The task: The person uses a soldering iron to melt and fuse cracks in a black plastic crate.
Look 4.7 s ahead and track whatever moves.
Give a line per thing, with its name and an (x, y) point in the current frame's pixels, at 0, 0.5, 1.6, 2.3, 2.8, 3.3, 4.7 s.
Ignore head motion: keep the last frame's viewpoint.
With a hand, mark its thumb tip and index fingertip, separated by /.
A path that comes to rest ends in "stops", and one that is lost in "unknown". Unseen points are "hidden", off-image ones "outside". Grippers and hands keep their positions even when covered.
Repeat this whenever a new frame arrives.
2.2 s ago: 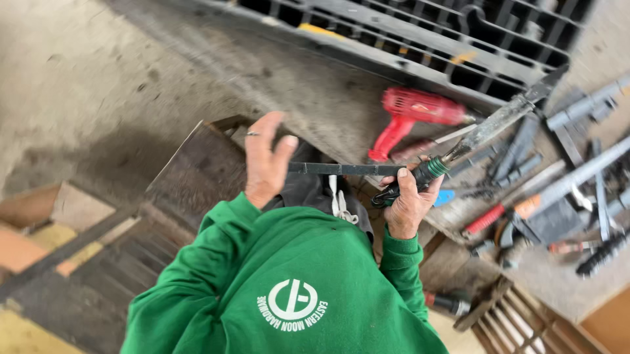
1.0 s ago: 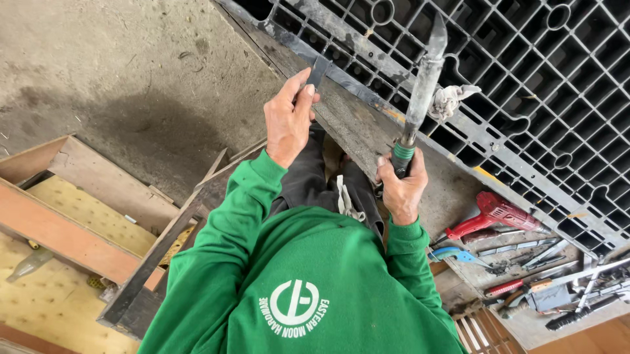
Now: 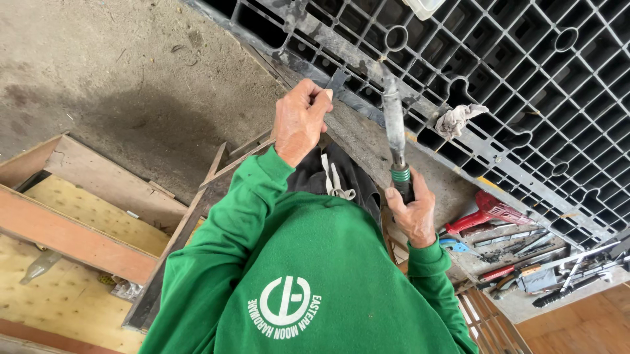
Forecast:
green-handled soldering iron: (397, 143) (384, 146) (399, 141) (392, 150) (395, 148) (385, 130) (382, 140)
black plastic strip: (331, 91) (329, 95) (339, 100) (329, 85) (332, 85) (324, 93) (323, 103)
left hand: (330, 92)/(326, 104) (327, 95)/(324, 106) (337, 104)/(332, 110) (327, 88)/(320, 90) (329, 90)/(324, 92) (324, 99)/(321, 95) (322, 108)/(321, 106)
right hand: (387, 188)/(402, 166) (381, 192)/(388, 172) (400, 192)/(416, 166) (405, 189)/(406, 166) (408, 188)/(415, 168) (397, 170)/(410, 139) (393, 179)/(408, 148)

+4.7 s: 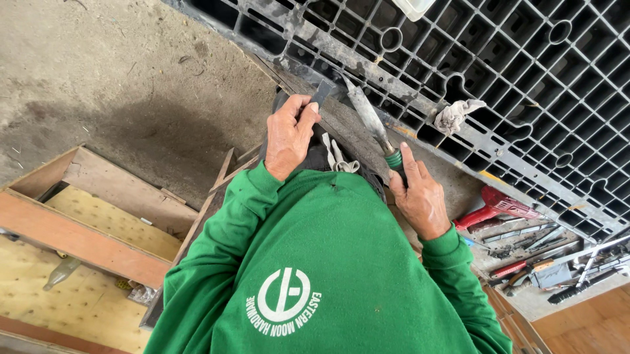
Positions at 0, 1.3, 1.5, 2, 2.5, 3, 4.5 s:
green-handled soldering iron: (379, 135) (382, 133) (379, 131) (390, 136) (377, 124) (378, 129) (368, 121)
black plastic strip: (316, 100) (314, 104) (315, 103) (311, 102) (302, 92) stops
left hand: (315, 105)/(314, 103) (311, 116)/(313, 104) (312, 116)/(314, 105) (309, 113)/(311, 101) (301, 104)/(302, 91) stops
right hand: (391, 174)/(405, 142) (395, 172)/(408, 140) (393, 171)/(405, 139) (407, 178)/(403, 154) (391, 162)/(399, 132) (392, 169)/(401, 139) (382, 159)/(394, 128)

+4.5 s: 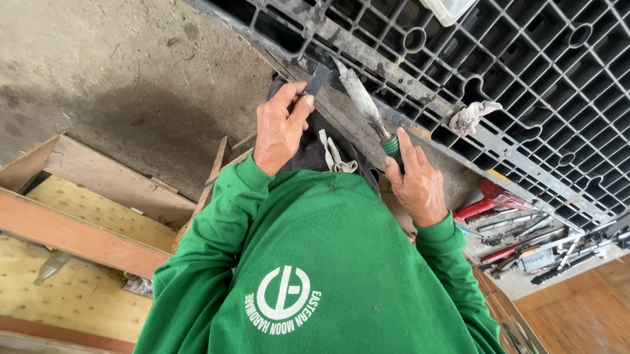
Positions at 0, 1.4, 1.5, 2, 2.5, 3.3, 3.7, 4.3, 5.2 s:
green-handled soldering iron: (375, 121) (371, 120) (372, 120) (390, 132) (403, 130) (393, 120) (390, 119) (380, 118) (378, 116)
black plastic strip: (312, 88) (312, 82) (312, 81) (314, 77) (317, 75) (320, 65) stops
left hand: (309, 99)/(310, 89) (311, 93)/(309, 82) (310, 93)/(310, 82) (312, 89)/(309, 82) (314, 86)/(311, 85) (320, 65)/(314, 94) stops
right hand: (388, 160)/(401, 129) (385, 159)/(399, 126) (385, 159)/(399, 126) (399, 170)/(412, 142) (401, 178)/(407, 149) (396, 164)/(407, 129) (396, 162)/(406, 127) (401, 156)/(405, 128) (401, 155)/(405, 120)

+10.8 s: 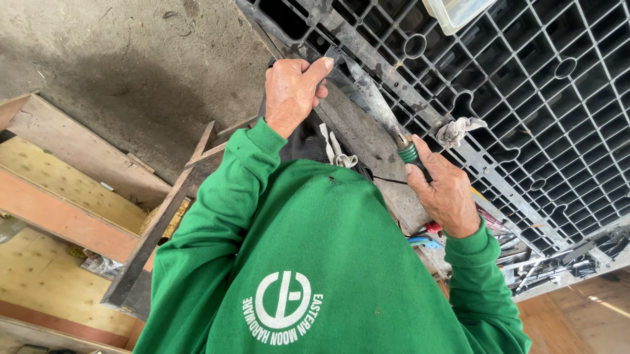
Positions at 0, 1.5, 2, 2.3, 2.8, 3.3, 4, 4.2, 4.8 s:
green-handled soldering iron: (392, 127) (389, 137) (399, 130) (401, 121) (383, 129) (388, 113) (392, 111) stops
right hand: (408, 169)/(414, 138) (385, 189)/(398, 157) (396, 179)/(402, 158) (407, 163)/(407, 139) (397, 169)/(401, 138) (406, 156)/(412, 122) (412, 151)/(416, 117) stops

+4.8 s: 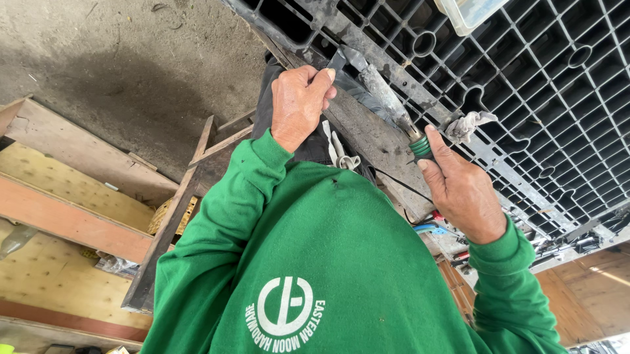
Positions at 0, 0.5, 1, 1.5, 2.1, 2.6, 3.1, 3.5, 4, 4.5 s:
green-handled soldering iron: (404, 121) (397, 136) (399, 127) (398, 120) (402, 134) (396, 134) (396, 123) (404, 126) (382, 120) (386, 113)
black plastic strip: (334, 67) (334, 66) (334, 67) (333, 69) (333, 68) (334, 67) (333, 68) (325, 88) (319, 127) (324, 129)
left hand: (332, 70)/(329, 91) (332, 69)/(329, 91) (331, 71)/(330, 91) (333, 72)/(330, 94) (331, 71)/(328, 93) (332, 70)/(329, 91) (332, 72)/(329, 94) (330, 71)/(328, 91) (349, 84)/(323, 102) (353, 91)/(325, 110)
right hand: (421, 164)/(429, 127) (415, 177)/(419, 143) (416, 170)/(423, 133) (422, 163)/(421, 128) (418, 175)/(419, 142) (416, 177)/(418, 143) (414, 167)/(420, 130) (389, 174)/(407, 143) (330, 125)/(351, 122) (334, 114)/(351, 117)

